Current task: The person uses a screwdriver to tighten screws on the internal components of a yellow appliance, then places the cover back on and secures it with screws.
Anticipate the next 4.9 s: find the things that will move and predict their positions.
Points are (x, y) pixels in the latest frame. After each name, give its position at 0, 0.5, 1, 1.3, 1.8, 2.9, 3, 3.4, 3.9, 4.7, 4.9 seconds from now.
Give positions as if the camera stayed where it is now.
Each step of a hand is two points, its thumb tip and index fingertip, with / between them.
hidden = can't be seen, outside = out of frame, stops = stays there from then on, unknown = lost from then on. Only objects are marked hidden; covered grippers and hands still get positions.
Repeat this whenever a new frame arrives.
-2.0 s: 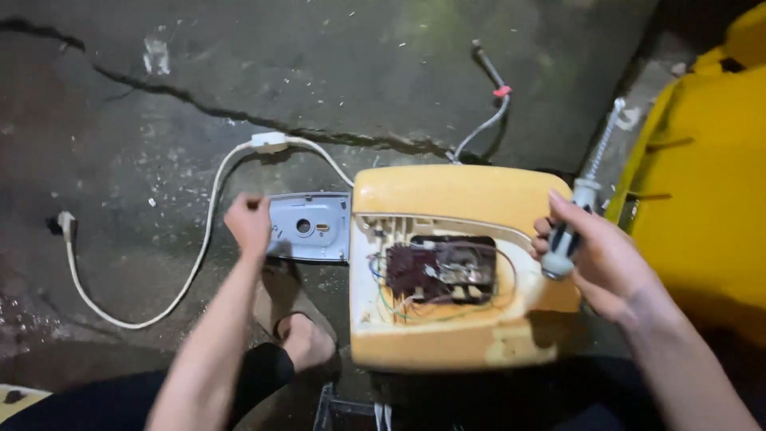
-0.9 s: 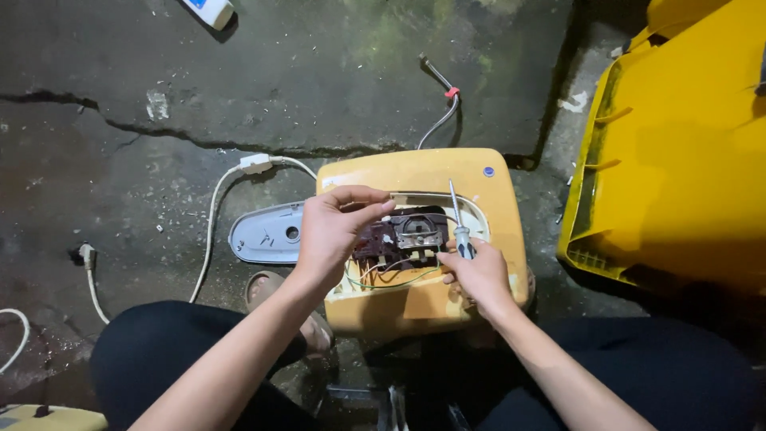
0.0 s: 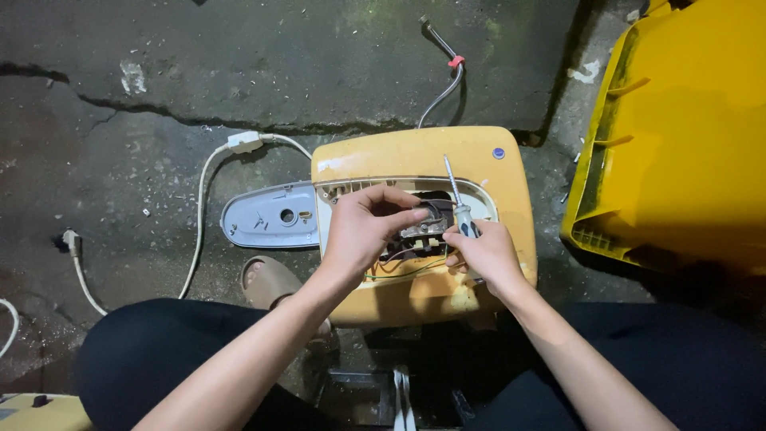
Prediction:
screwdriver with grey and black handle: (462, 213) (471, 208) (461, 207) (455, 212) (467, 205) (455, 200) (455, 196) (442, 184) (437, 201) (425, 151) (419, 151)
left hand: (422, 219)/(414, 201) (429, 221)/(420, 208) (443, 292)/(446, 286) (445, 300)/(448, 297) (396, 237)/(401, 227) (316, 232)/(312, 233) (311, 236)/(310, 239) (247, 180)/(242, 180) (399, 236)/(397, 227) (349, 195)/(362, 178) (342, 198)/(348, 182)
right hand: (446, 238)/(450, 237) (449, 234)/(456, 235) (453, 227)/(465, 224) (447, 242)/(457, 233) (451, 234)/(461, 227) (455, 222)/(463, 208) (462, 220)/(465, 206) (417, 219)/(422, 205) (387, 233)/(399, 212) (391, 185)/(398, 153) (382, 185)/(391, 148)

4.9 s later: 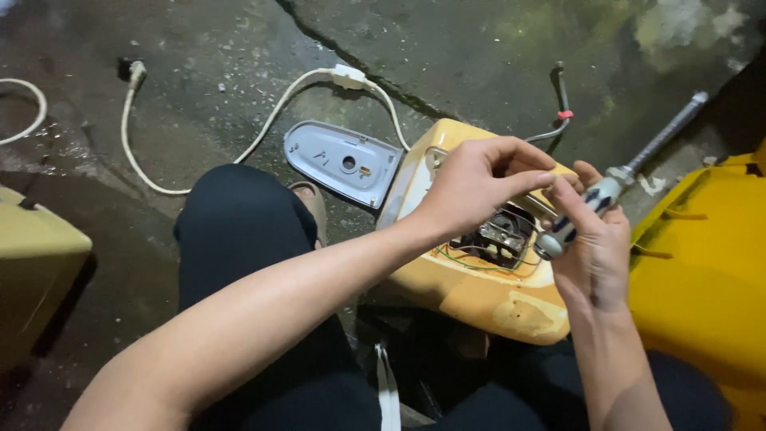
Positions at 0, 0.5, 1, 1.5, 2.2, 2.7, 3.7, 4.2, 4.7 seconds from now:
screwdriver with grey and black handle: (618, 180) (607, 181) (599, 179) (605, 180) (607, 180) (603, 182) (633, 189) (681, 211) (635, 213)
right hand: (564, 189)/(579, 163) (560, 185)/(575, 169) (550, 189)/(560, 168) (558, 196)/(566, 170) (563, 190)/(571, 169) (557, 189)/(567, 169) (611, 183)/(600, 174) (664, 199)/(652, 194) (596, 205)/(592, 214)

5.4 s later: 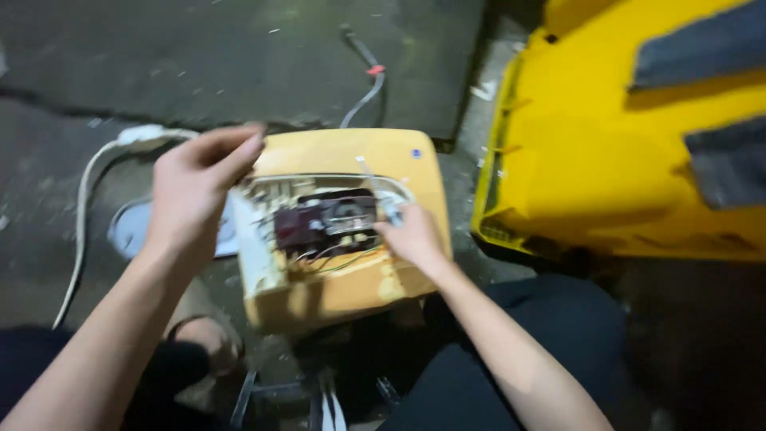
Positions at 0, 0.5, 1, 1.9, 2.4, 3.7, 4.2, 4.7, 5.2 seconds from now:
left hand: (270, 141)/(262, 132) (337, 193)/(329, 182) (357, 225)/(357, 218) (370, 221)/(368, 218) (376, 224)/(370, 225) (367, 230)/(361, 229) (372, 226)/(374, 217) stops

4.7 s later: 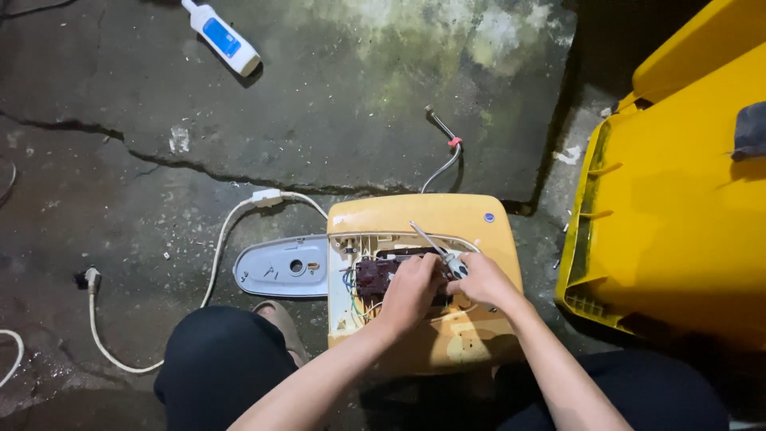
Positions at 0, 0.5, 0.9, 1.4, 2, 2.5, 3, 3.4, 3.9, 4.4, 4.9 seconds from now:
screwdriver with grey and black handle: (450, 260) (458, 252) (498, 255) (500, 257) (497, 275) (493, 284) (493, 281) (493, 282) stops
right hand: (444, 294)/(454, 274) (451, 287)/(463, 274) (503, 284)/(508, 272) (509, 288)/(510, 267) (507, 299)/(508, 284) (510, 304)/(506, 287) (512, 303)/(503, 277) (511, 305)/(501, 279) (503, 302)/(500, 281) (495, 296)/(499, 281) (495, 297)/(498, 279)

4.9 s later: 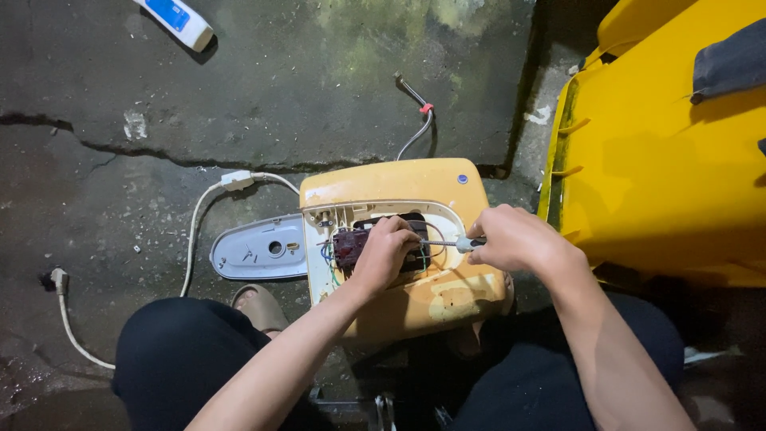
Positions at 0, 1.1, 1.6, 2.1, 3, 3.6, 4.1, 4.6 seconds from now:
screwdriver with grey and black handle: (462, 244) (454, 224) (447, 219) (452, 228) (449, 220) (443, 223) (440, 215) (444, 216)
left hand: (419, 245)/(418, 244) (433, 237)/(431, 231) (435, 238)/(434, 231) (429, 243)/(430, 236) (446, 251)/(437, 230) (436, 240)/(430, 234) (448, 234)/(443, 218) (456, 239)/(457, 216)
right hand: (468, 256)/(472, 239) (450, 231)/(457, 233) (456, 220)/(446, 205) (456, 232)/(449, 207) (435, 207)/(461, 198) (457, 224)/(432, 201) (438, 215)/(440, 196) (460, 227)/(446, 197)

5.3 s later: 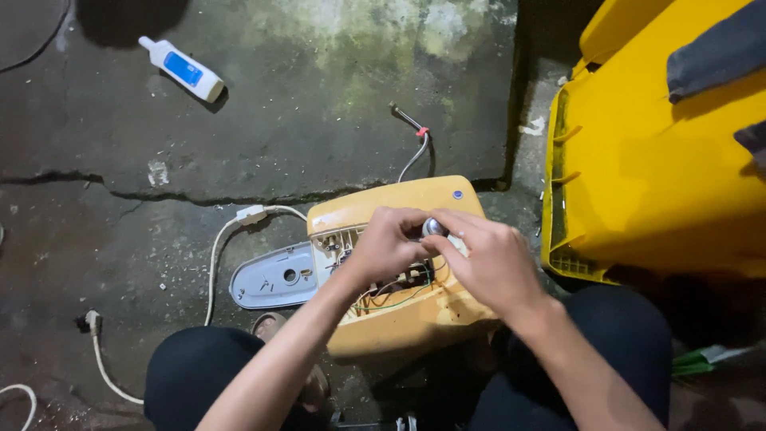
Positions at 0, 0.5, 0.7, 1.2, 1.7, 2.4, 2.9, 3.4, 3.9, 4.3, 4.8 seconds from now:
screwdriver with grey and black handle: (430, 230) (434, 232) (433, 225) (426, 235) (414, 232) (428, 231) (423, 225) (422, 231) (426, 227) stops
left hand: (440, 251)/(442, 233) (459, 250)/(451, 231) (460, 237)/(455, 227) (446, 264)/(455, 244) (448, 230)/(436, 223) (458, 234)/(436, 212) (453, 250)/(455, 224) (458, 227)/(446, 228) (472, 272)/(475, 251) (440, 216)/(432, 209) (437, 248)/(440, 217)
right hand: (430, 237)/(427, 218) (444, 241)/(430, 218) (438, 236)/(434, 213) (435, 243)/(421, 221) (416, 243)/(408, 221) (438, 237)/(423, 218) (426, 236)/(423, 214) (417, 241)/(422, 224) (424, 235)/(417, 215) (425, 233)/(411, 208) (411, 240)/(413, 217)

